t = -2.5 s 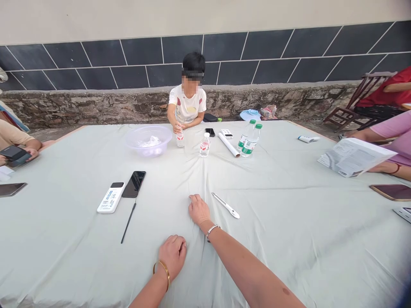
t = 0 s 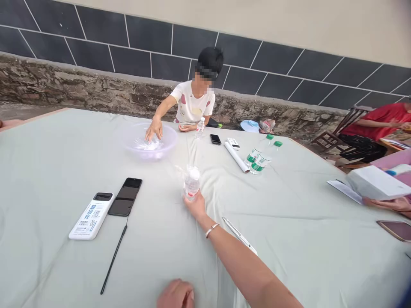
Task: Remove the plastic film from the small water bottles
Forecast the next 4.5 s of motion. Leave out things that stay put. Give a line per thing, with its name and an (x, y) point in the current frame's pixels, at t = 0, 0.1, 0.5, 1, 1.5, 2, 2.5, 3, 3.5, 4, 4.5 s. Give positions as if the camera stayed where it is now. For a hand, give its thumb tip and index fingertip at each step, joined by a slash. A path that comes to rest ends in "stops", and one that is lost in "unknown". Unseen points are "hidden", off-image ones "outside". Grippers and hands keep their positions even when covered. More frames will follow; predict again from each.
small water bottle with red label: (191, 184) (196, 210) outside outside outside (197, 267) (194, 264) (196, 265) (194, 260) (195, 264) (197, 264)
white utility knife: (241, 237) (241, 237) (241, 237) (241, 237) (236, 233) (220, 229) (233, 280) (249, 243) (258, 253) stops
clear plastic film: (190, 180) (195, 205) (225, 306) outside outside (204, 279) (202, 279) (207, 284) (214, 294) outside outside
right hand: (184, 197)/(189, 190) (186, 217)/(191, 209) (196, 281)/(200, 255) (207, 303)/(188, 294) (237, 235)/(238, 228) (226, 232)/(223, 229) (233, 279)/(228, 276) (251, 245)/(247, 238) (203, 256)/(206, 273) (203, 265)/(207, 286) (215, 274)/(211, 264)

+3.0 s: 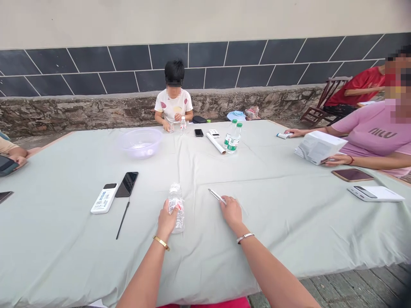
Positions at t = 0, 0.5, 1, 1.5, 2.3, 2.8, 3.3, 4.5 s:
small water bottle with red label: (176, 209) (175, 208) (176, 209) (178, 210) (177, 210) (170, 209) (170, 207) (155, 218)
clear plastic film: (176, 208) (177, 208) (179, 211) (183, 213) (180, 215) (179, 219) (183, 214) (172, 207)
left hand: (176, 205)/(167, 200) (173, 205)/(166, 200) (178, 207)/(166, 203) (182, 208)/(170, 202) (177, 206)/(171, 203) (171, 209)/(170, 200) (173, 212)/(169, 201) (149, 215)/(151, 219)
right hand: (222, 200)/(221, 198) (185, 210)/(188, 219) (185, 215)/(188, 225) (192, 218)/(191, 213) (191, 232)/(191, 234) (200, 233)/(193, 231) (172, 210)/(172, 198) (171, 213)/(173, 207)

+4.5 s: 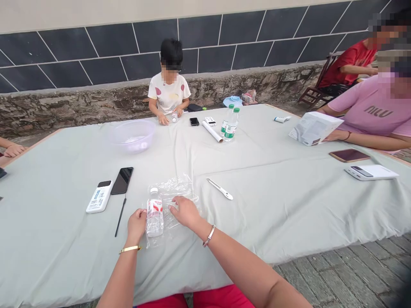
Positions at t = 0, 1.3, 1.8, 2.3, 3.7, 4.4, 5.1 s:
small water bottle with red label: (155, 212) (177, 200) (184, 200) (192, 196) (190, 194) (194, 161) (192, 160)
clear plastic film: (171, 200) (162, 204) (175, 199) (174, 200) (169, 201) (171, 191) (161, 211)
left hand: (148, 210)/(150, 214) (146, 216)/(148, 219) (171, 209)/(163, 188) (157, 208)/(159, 212) (149, 200)/(144, 209) (160, 202)/(154, 212) (152, 189)/(151, 196)
right hand: (170, 206)/(172, 200) (174, 207)/(179, 185) (181, 204)/(185, 184) (190, 199)/(192, 182) (194, 204)/(195, 194) (188, 168)/(199, 161) (163, 228)/(160, 223)

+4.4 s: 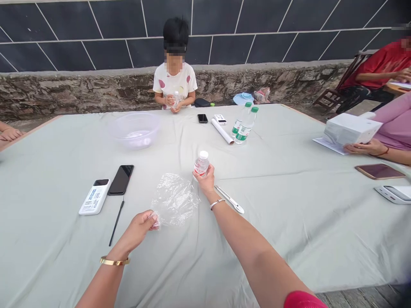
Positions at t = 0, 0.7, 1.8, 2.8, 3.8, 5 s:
small water bottle with red label: (202, 165) (201, 164) (201, 164) (200, 141) (199, 137) (199, 137)
small water bottle with red label: (176, 102) (176, 102) (176, 102) (176, 102) (176, 102) (175, 200)
clear plastic film: (174, 199) (162, 226) (165, 210) (131, 123) (139, 134) hidden
clear plastic film: hidden hidden (175, 126) (175, 126) (175, 126) (184, 195)
left hand: (160, 214)/(153, 224) (152, 203)/(151, 211) (165, 201)/(163, 208) (136, 131)/(132, 133) (195, 206)/(190, 212) (185, 203)/(180, 198)
right hand: (194, 172)/(206, 164) (164, 248)/(159, 239) (199, 182)/(209, 172) (197, 151)/(206, 148) (177, 161)/(175, 159) (181, 212)/(184, 206)

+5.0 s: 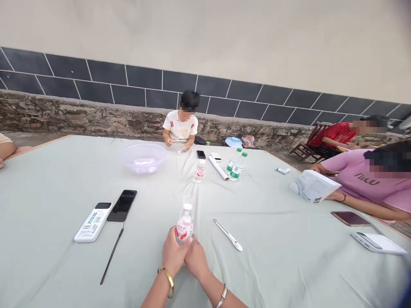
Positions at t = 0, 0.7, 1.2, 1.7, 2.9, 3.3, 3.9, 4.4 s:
small water bottle with red label: (184, 226) hidden hidden (169, 245) (180, 254) (172, 241) (152, 249) (165, 258)
white utility knife: (229, 235) (225, 237) (186, 213) (202, 242) (223, 231) stops
clear plastic film: (184, 225) hidden hidden (171, 245) (180, 250) (183, 252) (181, 259) (186, 255)
right hand: (179, 243)/(182, 238) (224, 244)/(222, 240) (190, 214)/(187, 212) (210, 244)/(206, 241) (189, 235)/(189, 247) (202, 235)/(203, 246) (213, 239)/(213, 232) (162, 260)/(172, 241)

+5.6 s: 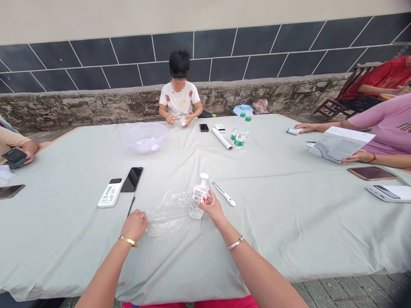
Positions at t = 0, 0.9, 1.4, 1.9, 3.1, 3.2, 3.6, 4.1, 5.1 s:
small water bottle with red label: (200, 196) (199, 175) (199, 175) (199, 175) (198, 139) (198, 138) stops
clear plastic film: (169, 215) (175, 240) (179, 227) (170, 207) (171, 211) (171, 211) (152, 144) (149, 138) hidden
left hand: (143, 220)/(145, 224) (162, 212)/(162, 216) (162, 207)/(160, 219) (172, 202)/(166, 203) unknown
right hand: (197, 201)/(205, 188) (169, 224)/(163, 220) (178, 206)/(177, 203) (171, 216)/(168, 205) unknown

